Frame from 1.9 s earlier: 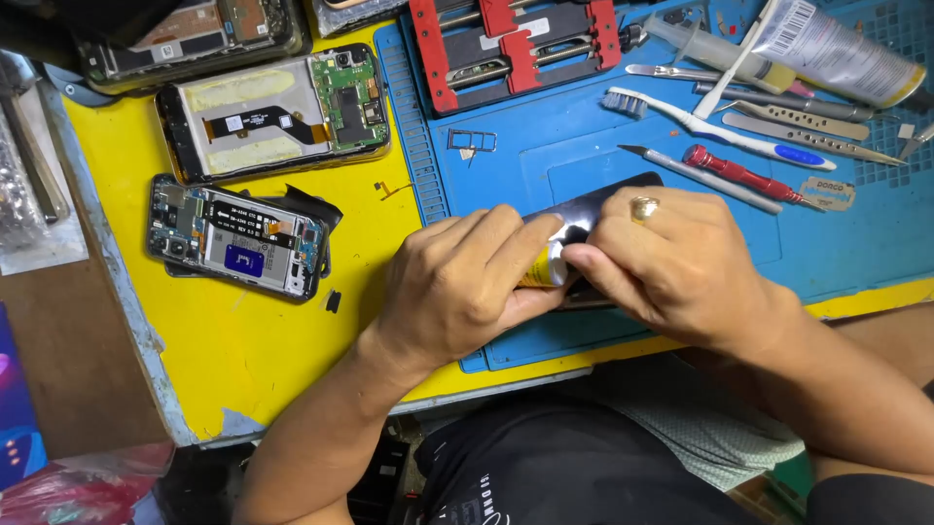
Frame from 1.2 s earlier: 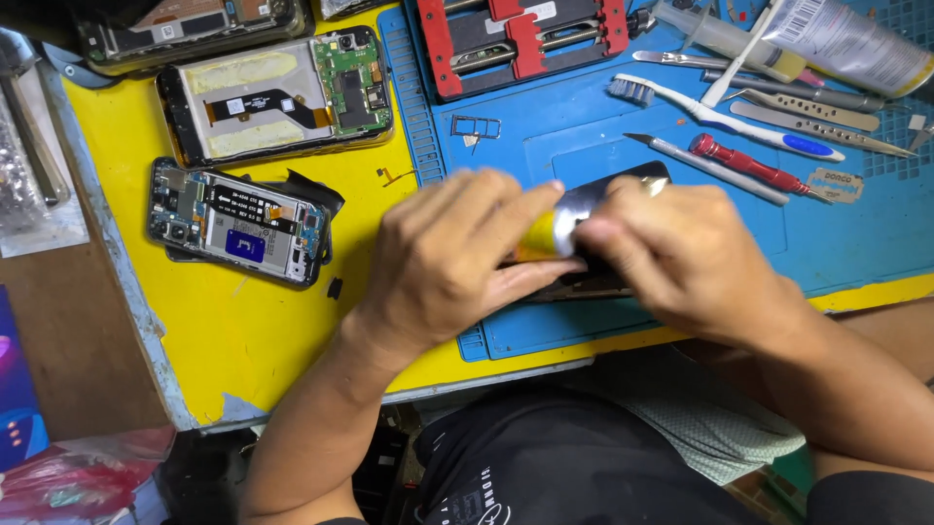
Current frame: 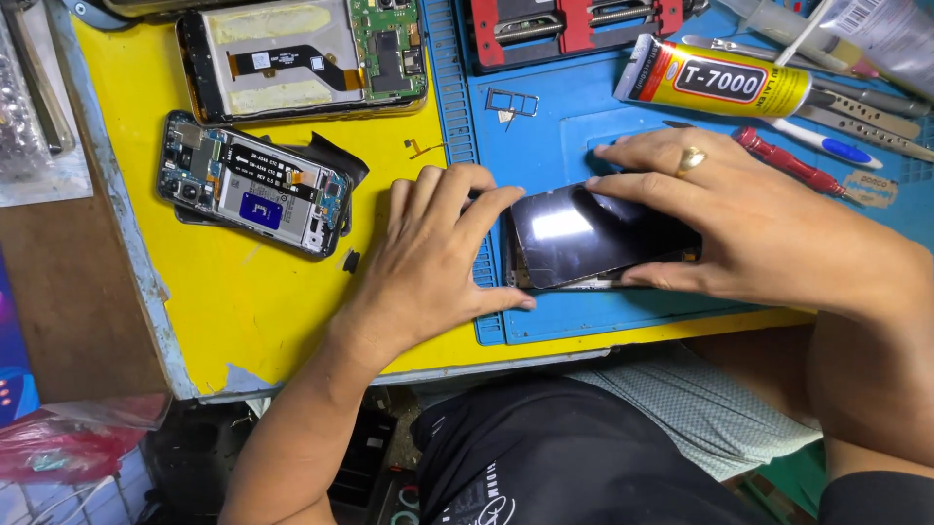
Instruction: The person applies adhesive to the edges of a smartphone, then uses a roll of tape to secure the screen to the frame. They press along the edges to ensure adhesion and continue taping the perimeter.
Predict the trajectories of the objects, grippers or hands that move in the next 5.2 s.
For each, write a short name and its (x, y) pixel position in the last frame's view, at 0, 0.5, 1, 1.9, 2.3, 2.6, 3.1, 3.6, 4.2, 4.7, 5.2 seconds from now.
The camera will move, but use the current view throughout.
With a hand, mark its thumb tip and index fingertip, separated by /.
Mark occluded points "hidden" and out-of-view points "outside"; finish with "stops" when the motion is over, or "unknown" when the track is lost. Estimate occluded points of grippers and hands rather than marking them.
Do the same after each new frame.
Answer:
blue smartphone with black screen: (610, 233) (615, 243) (657, 281) (649, 284) (648, 285) (648, 284) (642, 281) (641, 277) (645, 273) (642, 273) (636, 280)
left hand: (533, 314)/(517, 196) (536, 310)/(521, 199) (617, 364)/(607, 221) (622, 377)/(630, 226) (623, 373)/(627, 224) (621, 373)/(629, 224) (611, 368)/(617, 225) (603, 368)/(587, 234) (596, 317)/(590, 261) (590, 316)/(584, 263) (567, 323)/(562, 273)
right hand: (631, 289)/(590, 189) (652, 296)/(609, 220) (686, 331)/(677, 261) (676, 335)/(660, 272) (672, 337)/(656, 272) (672, 333)/(654, 273) (667, 330)/(648, 272) (665, 326)/(633, 290) (680, 315)/(620, 288) (669, 317)/(616, 292) (673, 329)/(719, 243)

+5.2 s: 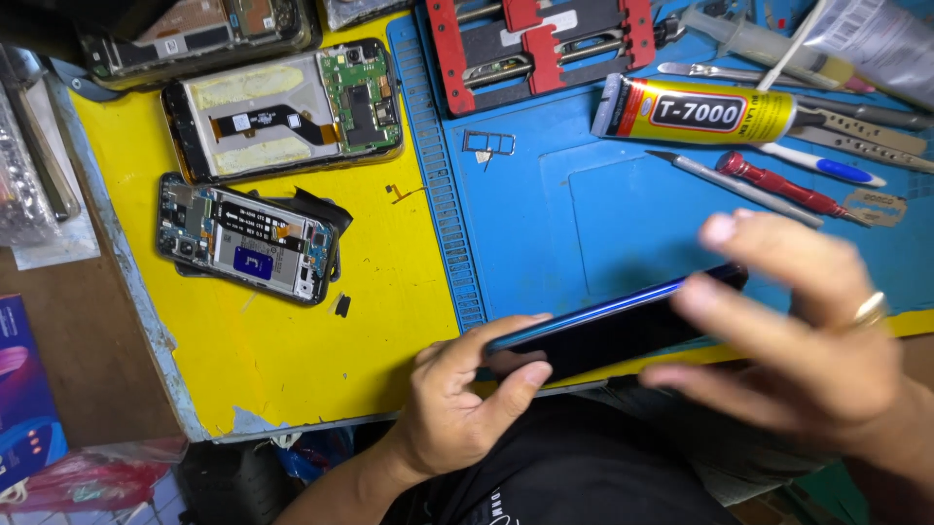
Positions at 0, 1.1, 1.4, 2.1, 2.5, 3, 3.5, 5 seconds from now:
blue smartphone with black screen: (613, 325) (547, 278) (537, 287) (521, 290) (508, 263) (532, 270) (542, 269) (537, 295)
left hand: (545, 372)/(538, 321) (461, 323)/(459, 290) (431, 301)/(451, 261) (502, 406)/(508, 148) (464, 335)/(511, 153) (512, 346)/(535, 165) (537, 338)/(543, 169) (561, 381)/(522, 192)
right hand: (655, 374)/(690, 293) (695, 311)/(670, 212) (667, 387)/(638, 199) (674, 480)/(641, 220) (806, 326)/(789, 311) (698, 375)/(694, 340) (688, 368)/(703, 333) (699, 357)/(714, 337)

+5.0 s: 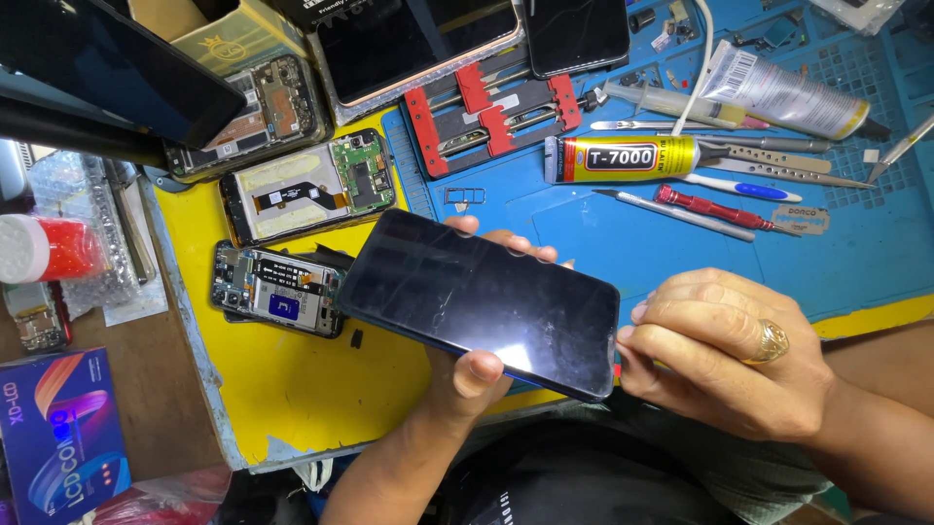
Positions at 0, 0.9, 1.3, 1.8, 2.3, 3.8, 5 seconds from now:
blue smartphone with black screen: (479, 303) (484, 321) (466, 320) (534, 326) (560, 327) (556, 333) (566, 349)
left hand: (490, 360)/(471, 231) (510, 389)/(469, 248) (492, 387)/(452, 243) (585, 414)/(537, 264) (614, 414)/(589, 282) (533, 368)/(542, 308) (522, 380)/(532, 329)
right hand: (617, 346)/(625, 329) (622, 349)/(647, 345) (692, 244)/(711, 263) (628, 433)/(598, 312) (620, 401)/(595, 317) (612, 365)/(587, 336) (635, 453)/(634, 354)

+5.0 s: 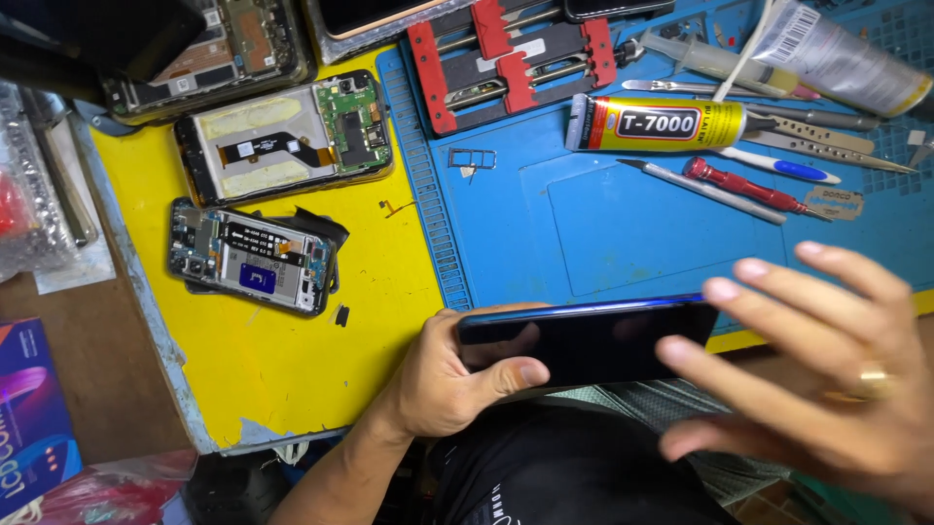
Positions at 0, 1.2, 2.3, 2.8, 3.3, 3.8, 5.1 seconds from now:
blue smartphone with black screen: (587, 340) (525, 313) (578, 335) (645, 287) (627, 259) (558, 302) (544, 302)
left hand: (539, 374)/(547, 315) (477, 335)/(472, 290) (538, 370)/(541, 315) (429, 241)/(450, 252) (600, 257)/(597, 233) (578, 276)/(572, 247) (576, 248)/(583, 231)
right hand: (659, 454)/(669, 351) (644, 352)/(623, 287) (665, 330)/(645, 294) (734, 277)/(709, 244) (670, 190)/(633, 166) (733, 134)/(708, 168) (759, 154)/(610, 137)

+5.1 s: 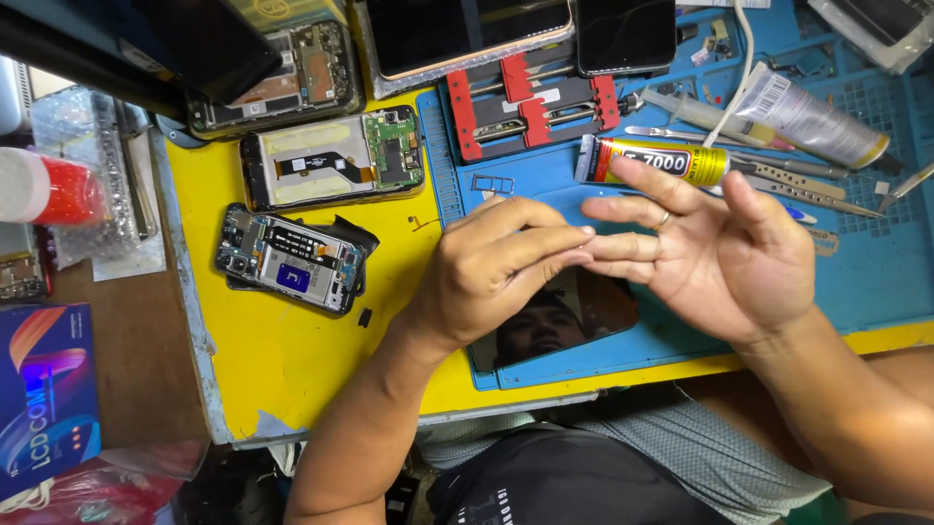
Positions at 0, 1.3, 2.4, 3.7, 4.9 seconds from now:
blue smartphone with black screen: (555, 314) (555, 314) (573, 317) (644, 279) (629, 288)
left hand: (581, 252)/(587, 235) (399, 441)/(419, 460) (592, 310)/(580, 286) (619, 272)/(630, 240) (639, 297)/(623, 273)
right hand: (731, 180)/(612, 164) (508, 204)/(502, 200) (673, 207)/(669, 190) (656, 296)/(648, 257) (685, 282)/(696, 263)

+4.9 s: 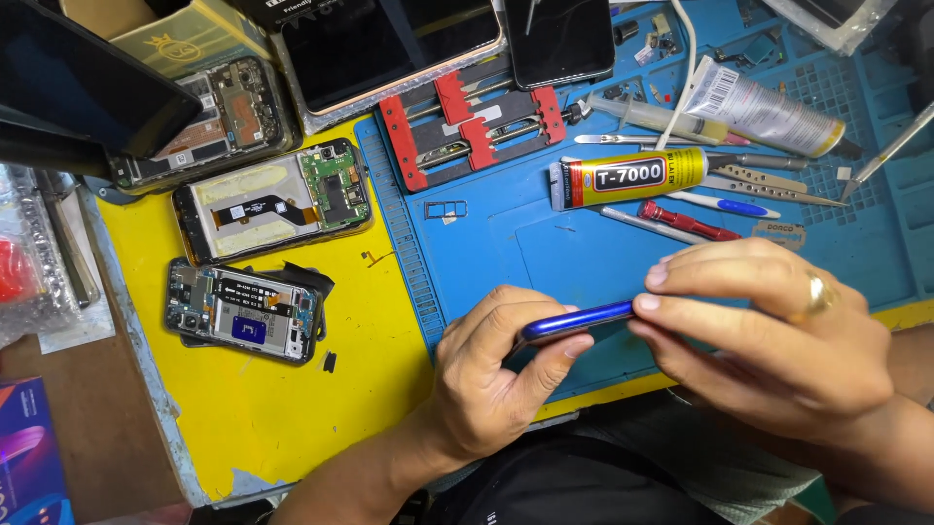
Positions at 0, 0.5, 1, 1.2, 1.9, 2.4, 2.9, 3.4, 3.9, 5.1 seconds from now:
blue smartphone with black screen: (579, 325) (571, 326) (498, 292) (505, 296) (557, 317) (571, 313) (525, 213) (548, 318) (564, 332) (514, 331)
yellow T-7000 glue tube: (629, 175) (629, 175) (629, 175) (629, 175) (629, 175) (629, 175) (629, 175) (629, 175) (629, 175) (610, 170)
left hand: (584, 344)/(568, 316) (567, 327)/(552, 309) (463, 247)/(472, 248) (473, 250)/(480, 243) (547, 330)/(536, 302) (550, 341)/(553, 287) (427, 278)/(434, 170) (540, 344)/(523, 314) (556, 351)/(548, 320) (526, 351)/(507, 321)
right hand: (632, 321)/(639, 303) (774, 220)/(742, 248) (567, 302)/(552, 290) (568, 296)/(552, 295) (581, 346)/(586, 284) (588, 329)/(593, 291) (638, 257)/(648, 213) (566, 350)/(575, 290) (584, 354)/(586, 312) (704, 157)/(696, 132)

